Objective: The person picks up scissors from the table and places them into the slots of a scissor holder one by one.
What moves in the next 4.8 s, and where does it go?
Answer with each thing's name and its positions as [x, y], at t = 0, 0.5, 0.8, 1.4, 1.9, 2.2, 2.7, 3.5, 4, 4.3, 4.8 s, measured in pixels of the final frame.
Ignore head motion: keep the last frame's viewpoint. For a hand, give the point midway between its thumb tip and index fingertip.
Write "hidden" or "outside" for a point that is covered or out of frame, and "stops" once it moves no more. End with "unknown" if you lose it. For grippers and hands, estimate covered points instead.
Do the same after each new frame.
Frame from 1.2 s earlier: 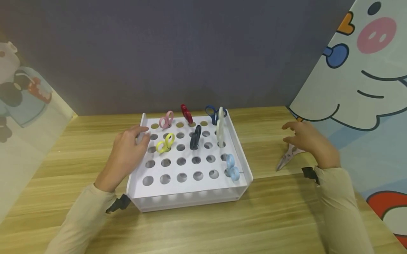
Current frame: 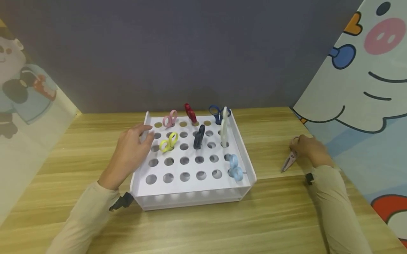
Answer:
large pinkish-beige scissors: [293, 156] [296, 157] [296, 159] [291, 156] [283, 146] [279, 142] [275, 133] [286, 126] [212, 147] [187, 154] [160, 162]
right hand: [300, 142] [295, 140] [295, 147] [294, 142] [288, 133] [286, 127] [290, 121] [324, 110] unknown

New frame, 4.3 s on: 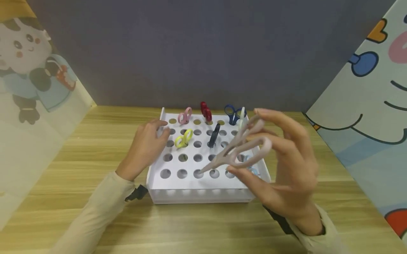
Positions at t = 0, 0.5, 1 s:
large pinkish-beige scissors: [246, 141] [191, 154] [179, 156]

